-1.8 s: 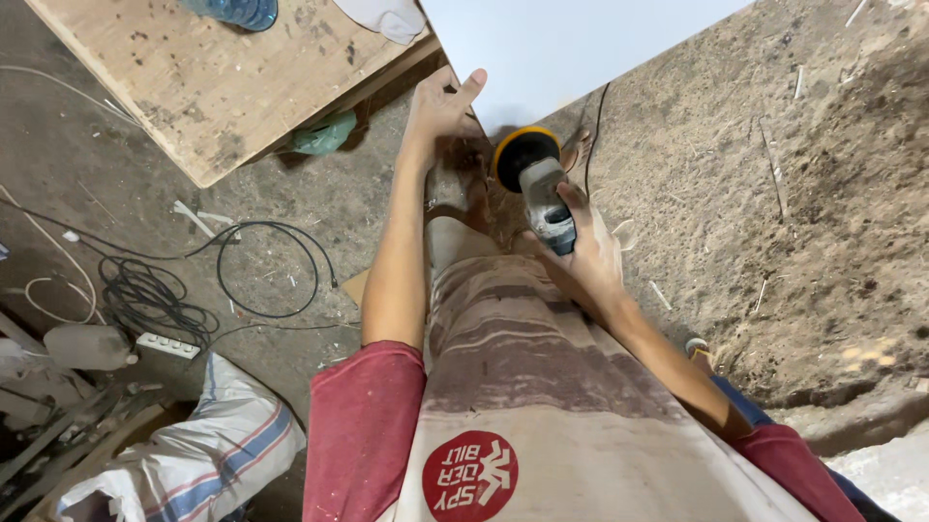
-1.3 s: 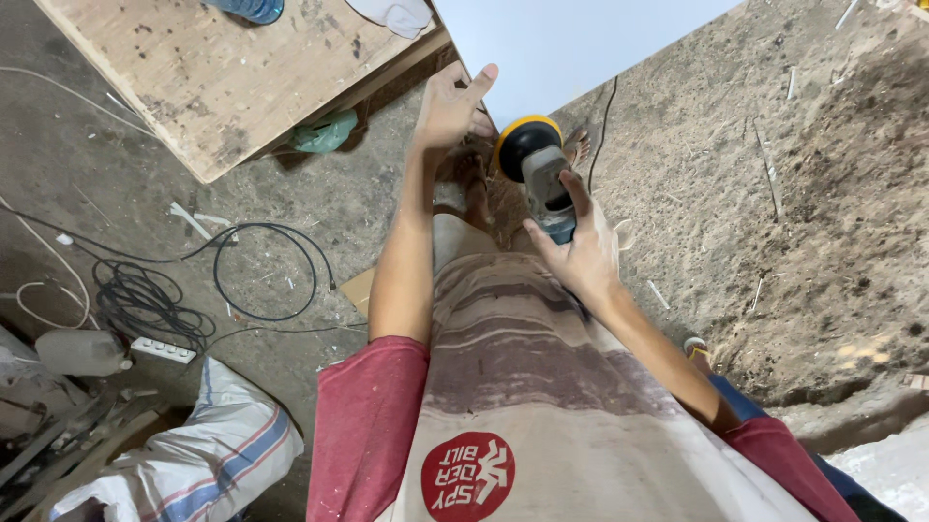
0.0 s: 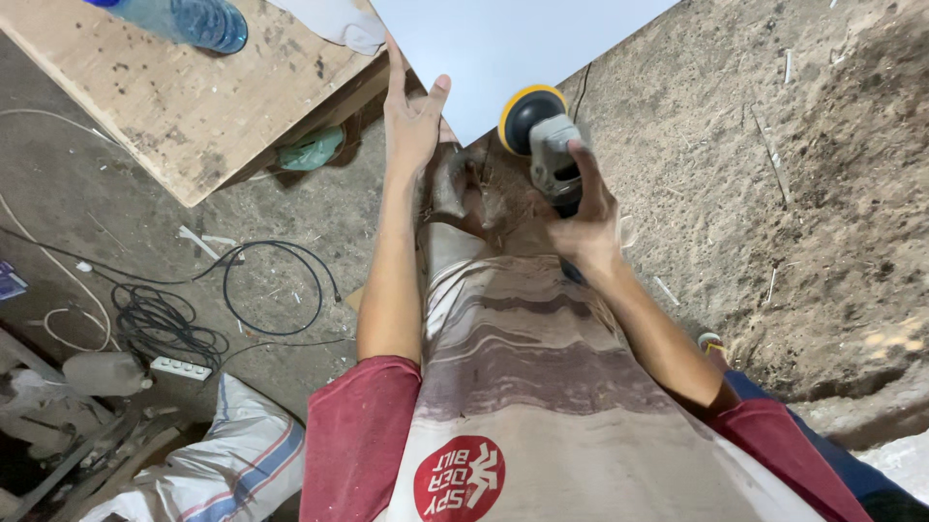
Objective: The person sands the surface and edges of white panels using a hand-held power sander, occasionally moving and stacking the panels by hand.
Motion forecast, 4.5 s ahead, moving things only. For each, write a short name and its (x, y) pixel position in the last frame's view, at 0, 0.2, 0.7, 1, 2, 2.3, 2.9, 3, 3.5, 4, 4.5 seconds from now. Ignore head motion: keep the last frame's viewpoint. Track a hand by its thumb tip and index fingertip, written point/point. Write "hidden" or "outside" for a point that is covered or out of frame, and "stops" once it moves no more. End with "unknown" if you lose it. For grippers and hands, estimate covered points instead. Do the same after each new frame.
power sander with yellow disc: (553, 151) (607, 116) (763, 12) outside outside (761, 79) (522, 180) (517, 182) (508, 187) (497, 189) (654, 91)
left hand: (445, 75)/(383, 38) (442, 80)/(380, 44) (423, 86)/(365, 68) (388, 119)/(346, 104) (396, 125)/(394, 152) (438, 124)/(433, 149) (443, 104)/(443, 126) (444, 104)/(444, 126) (444, 102)/(450, 124) (442, 103)/(443, 126) (439, 105)/(441, 125)
right hand: (536, 192)/(576, 146) (582, 159)/(633, 109) (721, 54)/outside outside outside (728, 111)/(796, 42) (515, 230)/(538, 174) (509, 232)/(533, 177) (500, 235)/(528, 182) (492, 236)/(517, 182) (617, 140)/(682, 73)

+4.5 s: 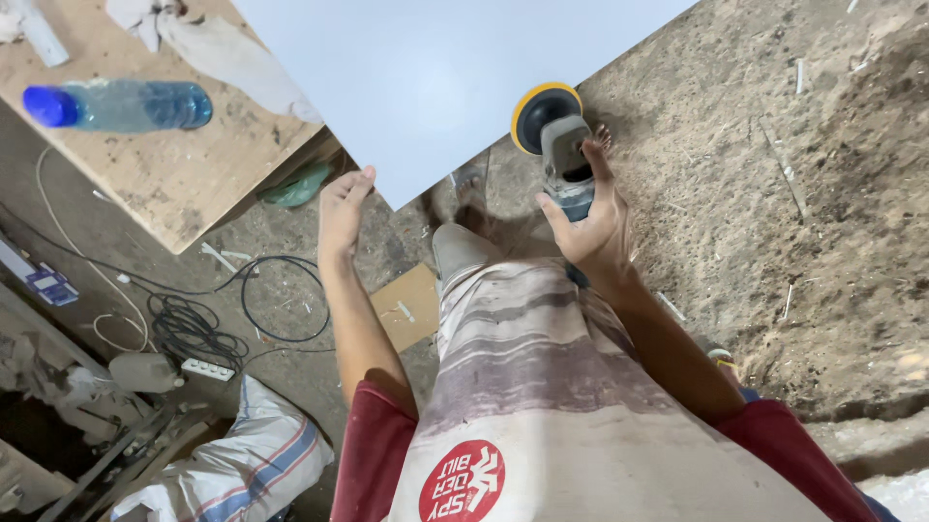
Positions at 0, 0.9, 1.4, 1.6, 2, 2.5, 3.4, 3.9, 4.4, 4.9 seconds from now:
power sander with yellow disc: (566, 154) outside outside outside outside (851, 103) outside outside outside outside
left hand: (376, 164)/(383, 180) (359, 177)/(380, 207) (467, 97)/(432, 105) (742, 66)/(706, 3) (604, 99)/(613, 96) (394, 205)/(422, 191) (680, 6)/(680, 27) outside outside outside
right hand: (538, 197)/(588, 140) outside outside outside outside (833, 126)/outside outside outside outside outside

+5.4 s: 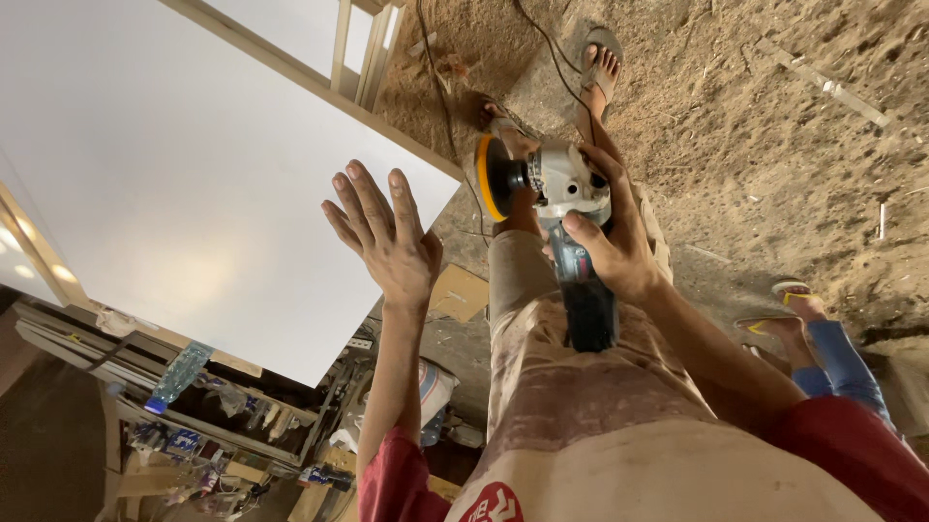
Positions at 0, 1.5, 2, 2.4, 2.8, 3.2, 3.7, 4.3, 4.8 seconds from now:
power sander with yellow disc: (568, 191) (600, 185) (770, 162) outside (914, 246) (763, 346) (566, 406) (434, 404) (409, 386)
large white panel: (196, 174) (196, 174) (252, 177) (237, 235) (233, 318) (216, 279) (228, 251) (355, 311) (341, 364)
left hand: (393, 225)/(396, 170) (410, 230)/(403, 175) (363, 311)/(384, 282) (310, 371)/(322, 370) (251, 493)/(252, 497) (159, 428)/(167, 441) (215, 365)/(198, 357) (344, 343)/(353, 338) (337, 358)/(349, 361)
right hand: (561, 222)/(580, 150) (598, 215)/(616, 144) (777, 190)/(835, 87) outside outside (757, 383)/(783, 324) (568, 435)/(584, 398) (443, 416)/(433, 397) (426, 396)/(409, 395)

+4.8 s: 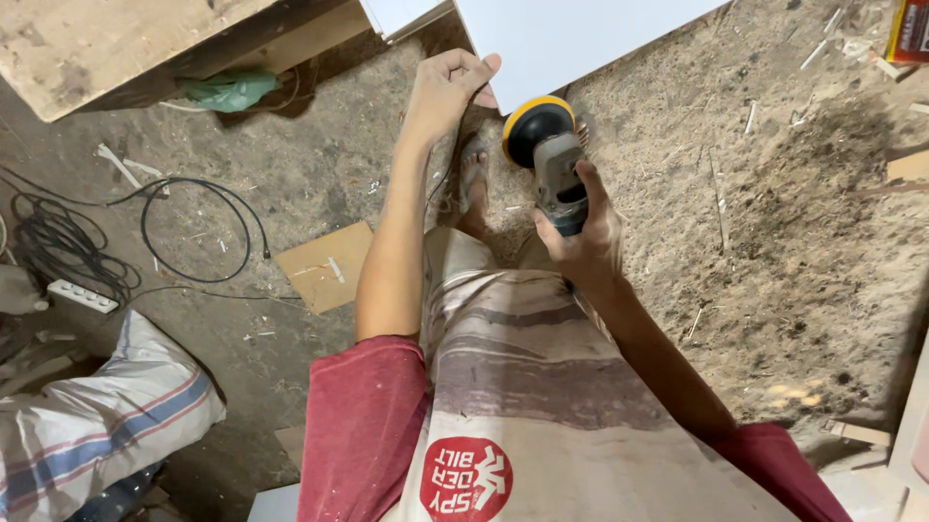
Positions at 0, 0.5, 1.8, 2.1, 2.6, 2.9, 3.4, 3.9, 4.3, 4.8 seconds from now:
power sander with yellow disc: (559, 171) (554, 168) (746, 71) (883, 8) outside (728, 145) (549, 167) (673, 106) (888, 6) outside
left hand: (498, 57)/(489, 86) (497, 58)/(486, 86) (470, 69)/(460, 88) (454, 80)/(448, 99) (433, 89)/(431, 107) (464, 77)/(453, 98) (498, 57)/(484, 83) (480, 68)/(469, 90) (445, 91)/(444, 104) (449, 83)/(445, 106)
right hand: (537, 215)/(585, 165) (530, 210)/(582, 164) (705, 99)/(790, 51) (835, 42)/outside (927, 73)/outside (700, 175)/(763, 132) (523, 206)/(568, 158) (632, 139)/(704, 91) (833, 43)/outside outside

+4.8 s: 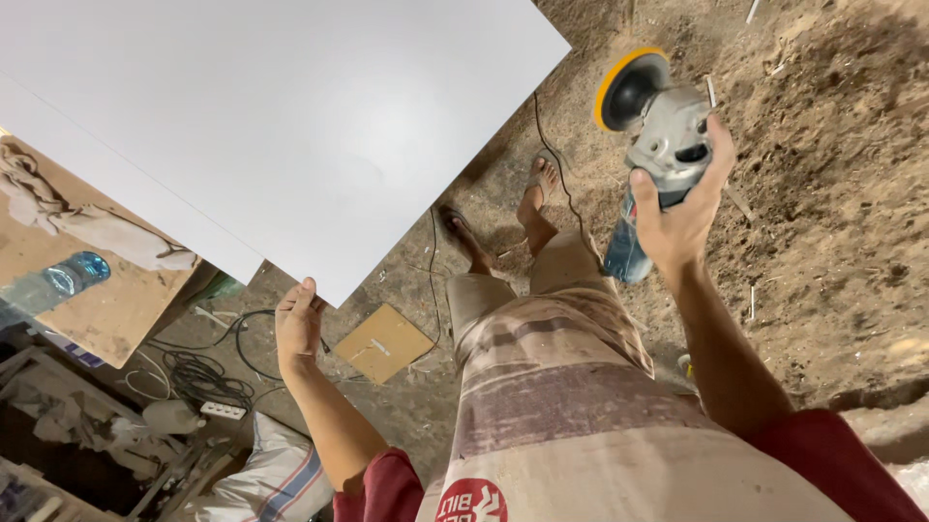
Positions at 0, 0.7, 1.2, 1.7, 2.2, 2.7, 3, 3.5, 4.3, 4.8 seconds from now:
power sander with yellow disc: (669, 138) (397, 328) (393, 316) (564, 148) (730, 119) (636, 119) (622, 116) (618, 120) (610, 124) (606, 129)
left hand: (309, 282)/(315, 297) (321, 271)/(331, 285) (325, 269)/(333, 281) (319, 278)/(326, 294) (406, 198)/(372, 183) (543, 65)/outside (534, 44)/outside (534, 45)/outside (532, 43)/outside (527, 48)/outside
right hand: (635, 168)/(706, 115) (396, 358)/(399, 321) (394, 346)/(401, 310) (534, 192)/(582, 129) (699, 149)/(775, 95) (650, 131)/(646, 105) (629, 131)/(636, 99) (618, 135)/(631, 101) (614, 141)/(625, 108) (611, 144)/(621, 111)

